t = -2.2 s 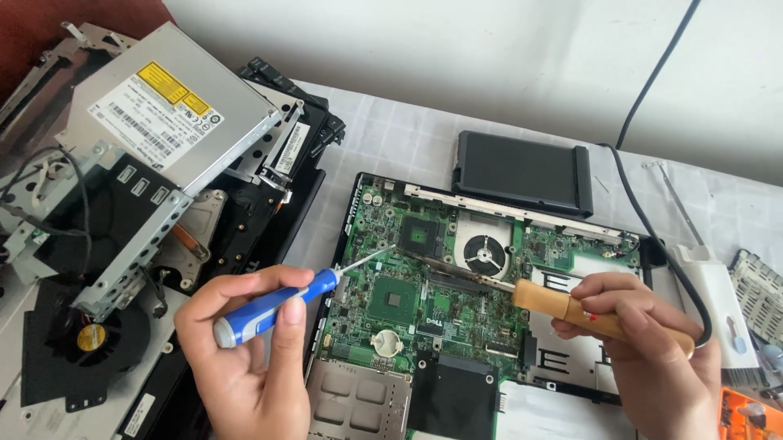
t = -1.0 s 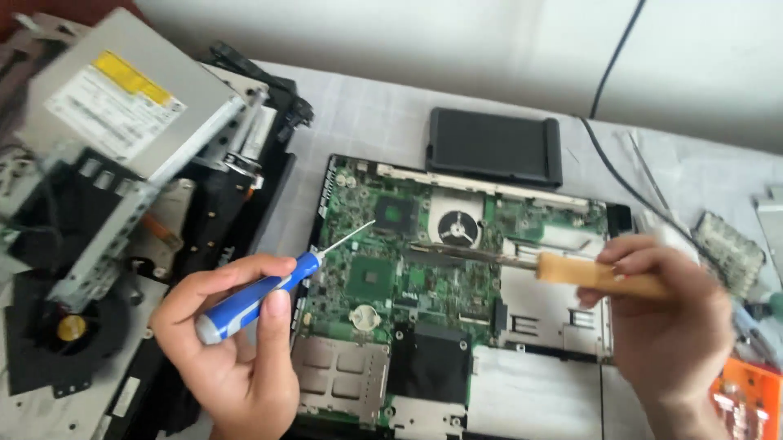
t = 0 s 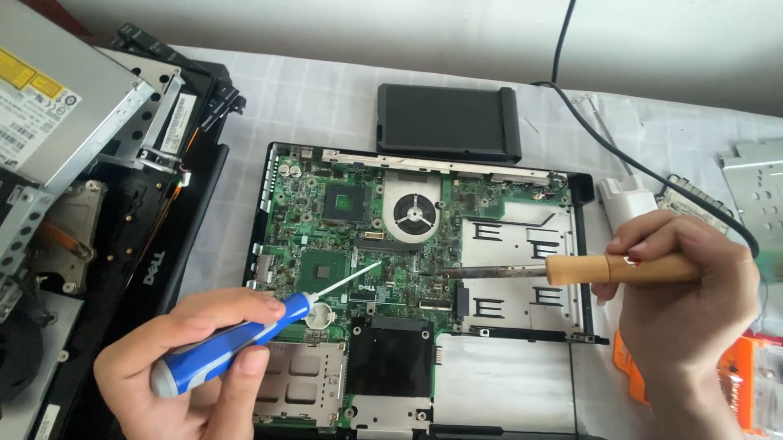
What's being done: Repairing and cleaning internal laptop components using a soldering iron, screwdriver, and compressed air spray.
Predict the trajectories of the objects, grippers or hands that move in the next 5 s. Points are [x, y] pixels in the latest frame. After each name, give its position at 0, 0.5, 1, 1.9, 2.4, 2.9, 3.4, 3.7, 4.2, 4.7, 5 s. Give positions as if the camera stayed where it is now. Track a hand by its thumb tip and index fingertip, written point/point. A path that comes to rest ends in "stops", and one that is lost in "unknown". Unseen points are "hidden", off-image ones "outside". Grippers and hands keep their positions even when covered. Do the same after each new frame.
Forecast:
blue and grey screwdriver: [267, 323] [272, 323] [273, 323] [277, 322] [275, 319] [272, 321] [274, 320] [272, 320] [286, 324] stops
wooden-handled soldering iron with cord: [566, 270] [579, 261] [578, 261] [578, 256] [578, 254] [578, 259] [576, 256] [576, 258] [564, 264] stops
left hand: [252, 344]/[200, 328] [256, 342]/[206, 317] [261, 345]/[228, 320] [258, 343]/[203, 319] [255, 343]/[199, 321] [254, 340]/[195, 319] [255, 342]/[197, 322] [254, 344]/[196, 323] [269, 351]/[215, 329] [267, 351]/[211, 330] [272, 353]/[218, 330]
right hand: [679, 244]/[646, 267] [700, 227]/[650, 255] [696, 228]/[646, 257] [694, 229]/[646, 253] [696, 227]/[649, 250] [693, 226]/[646, 252] [689, 227]/[648, 252] [685, 227]/[646, 251] [673, 230]/[630, 256] [668, 232]/[627, 258] [666, 232]/[627, 259]

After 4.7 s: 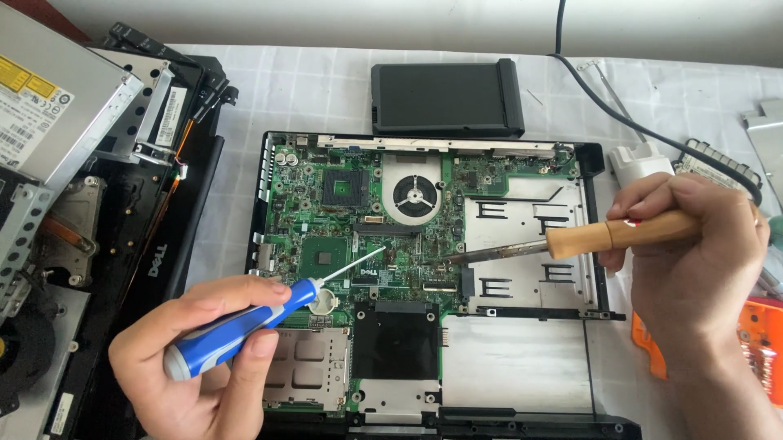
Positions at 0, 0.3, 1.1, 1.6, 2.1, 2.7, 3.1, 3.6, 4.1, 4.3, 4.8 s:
blue and grey screwdriver: [275, 307] [281, 309] [282, 310] [278, 311] [277, 311] [270, 313] [267, 315] [265, 314] [224, 298] [185, 295] [163, 294]
wooden-handled soldering iron with cord: [568, 242] [565, 238] [543, 233] [538, 246] [539, 244] [534, 272] [532, 274] [525, 272] [526, 265] [509, 260] [426, 279]
left hand: [263, 332]/[204, 311] [268, 334]/[211, 311] [272, 336]/[214, 310] [266, 336]/[214, 309] [267, 337]/[212, 312] [262, 341]/[205, 315] [258, 342]/[199, 317] [256, 343]/[198, 316] [207, 321]/[134, 309] [154, 319]/[76, 311] [138, 318]/[67, 311]
right hand: [682, 195]/[638, 226] [680, 195]/[637, 226] [648, 194]/[608, 233] [644, 204]/[603, 243] [649, 202]/[610, 242] [657, 246]/[618, 280] [672, 249]/[604, 286] [663, 248]/[608, 303] [660, 234]/[607, 277] [631, 236]/[585, 275] [491, 306]/[480, 285]

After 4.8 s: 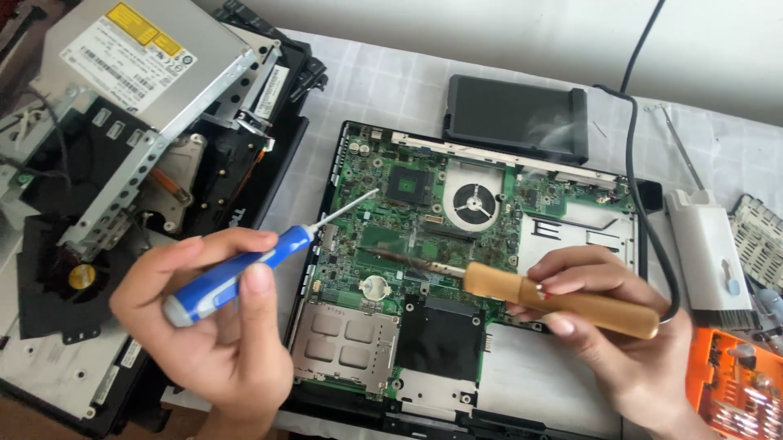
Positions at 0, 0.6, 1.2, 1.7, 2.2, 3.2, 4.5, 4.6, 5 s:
blue and grey screwdriver: [274, 252] [258, 272] [249, 325] [251, 321] [248, 323] [249, 320] [283, 280] [296, 275] [324, 264]
wooden-handled soldering iron with cord: [492, 282] [476, 288] [481, 282] [474, 275] [479, 276] [474, 277] [615, 245] [636, 246] [659, 266]
left hand: [252, 269]/[197, 251] [233, 287]/[180, 267] [239, 326]/[160, 337] [243, 322]/[180, 331] [242, 322]/[175, 331] [243, 320]/[174, 332] [267, 313]/[234, 304] [288, 309]/[256, 294] [314, 282]/[296, 274]
right hand: [557, 318]/[546, 296] [533, 322]/[530, 306] [542, 309]/[538, 295] [534, 302]/[530, 291] [537, 298]/[535, 291] [533, 302]/[530, 292] [725, 261]/[715, 264] [754, 263]/[746, 269] [782, 266]/[767, 274]

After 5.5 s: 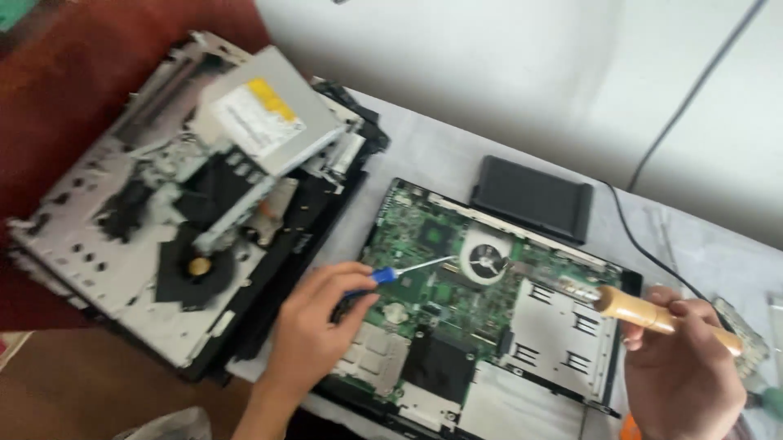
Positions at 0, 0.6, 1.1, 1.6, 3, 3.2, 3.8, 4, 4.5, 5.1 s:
wooden-handled soldering iron with cord: [615, 303] [596, 306] [566, 304] [486, 302] hidden hidden hidden [319, 224] [395, 149] [582, 210]
left hand: [373, 295]/[374, 284] [362, 312]/[363, 290] [505, 375]/[501, 327] [481, 301]/[518, 298] unknown
right hand: [693, 323]/[676, 312] [679, 342]/[664, 320] [633, 367]/[640, 349] [606, 425]/[564, 325] [428, 170]/[427, 176] [427, 167]/[429, 175] [428, 201]/[433, 206] [441, 161]/[444, 170] [537, 61]/[531, 69] [662, 219]/[669, 180]

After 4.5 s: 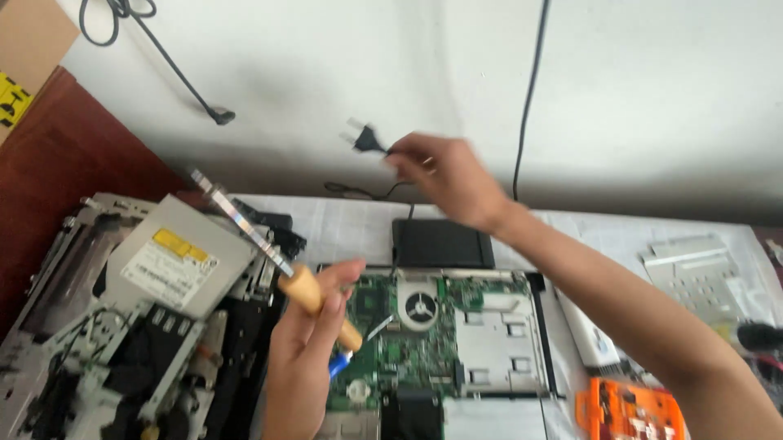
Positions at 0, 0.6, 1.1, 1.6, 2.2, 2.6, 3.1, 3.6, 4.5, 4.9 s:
wooden-handled soldering iron with cord: [294, 281] [424, 333] [330, 331] [141, 380] [259, 319] [346, 282] [305, 288] [358, 316] [646, 233] [692, 230]
left hand: [335, 295]/[359, 271] [481, 375]/[504, 317] [369, 355]/[413, 288] [174, 382]/[209, 371] [300, 334]/[316, 303] [382, 311]/[387, 261] [357, 316]/[349, 281] [421, 361]/[407, 316] [632, 271]/[633, 241] [654, 236]/[658, 231]
right hand: [391, 161]/[391, 163] [499, 299]/[490, 273] [430, 358]/[440, 303] [496, 208]/[492, 205] [690, 190]/[654, 213] [596, 230]/[617, 237] outside/[451, 370] outside/[420, 433] [615, 296]/[611, 263] [678, 322]/[639, 307]

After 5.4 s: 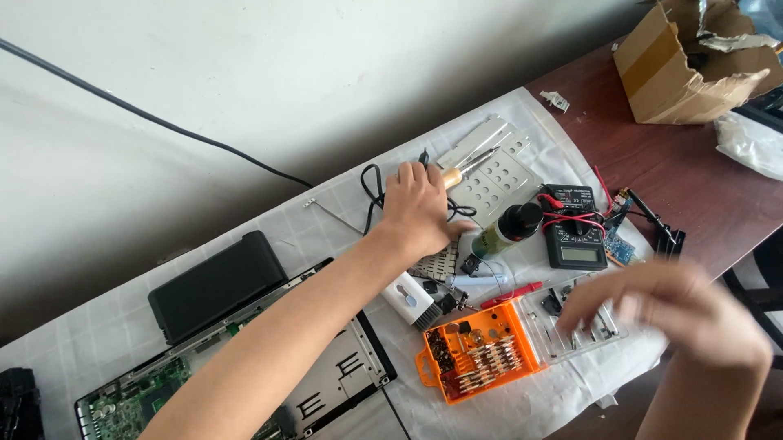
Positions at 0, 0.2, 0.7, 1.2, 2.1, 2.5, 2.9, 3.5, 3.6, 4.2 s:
wooden-handled soldering iron with cord: [451, 176] [459, 177] [458, 171] [461, 170] [470, 169] stops
left hand: [482, 222]/[430, 168] [477, 209]/[445, 151] [459, 180]/[439, 151] [459, 191]/[442, 172] [432, 197]/[428, 166] outside/[138, 406] outside outside outside outside
right hand: [615, 307]/[566, 327] [610, 203]/[586, 228] [546, 208]/[523, 197] [528, 223]/[495, 206] [594, 244]/[584, 229] [386, 398]/[368, 382] outside/[269, 422] [326, 387]/[319, 374] [315, 389]/[308, 375] [280, 369]/[270, 366]

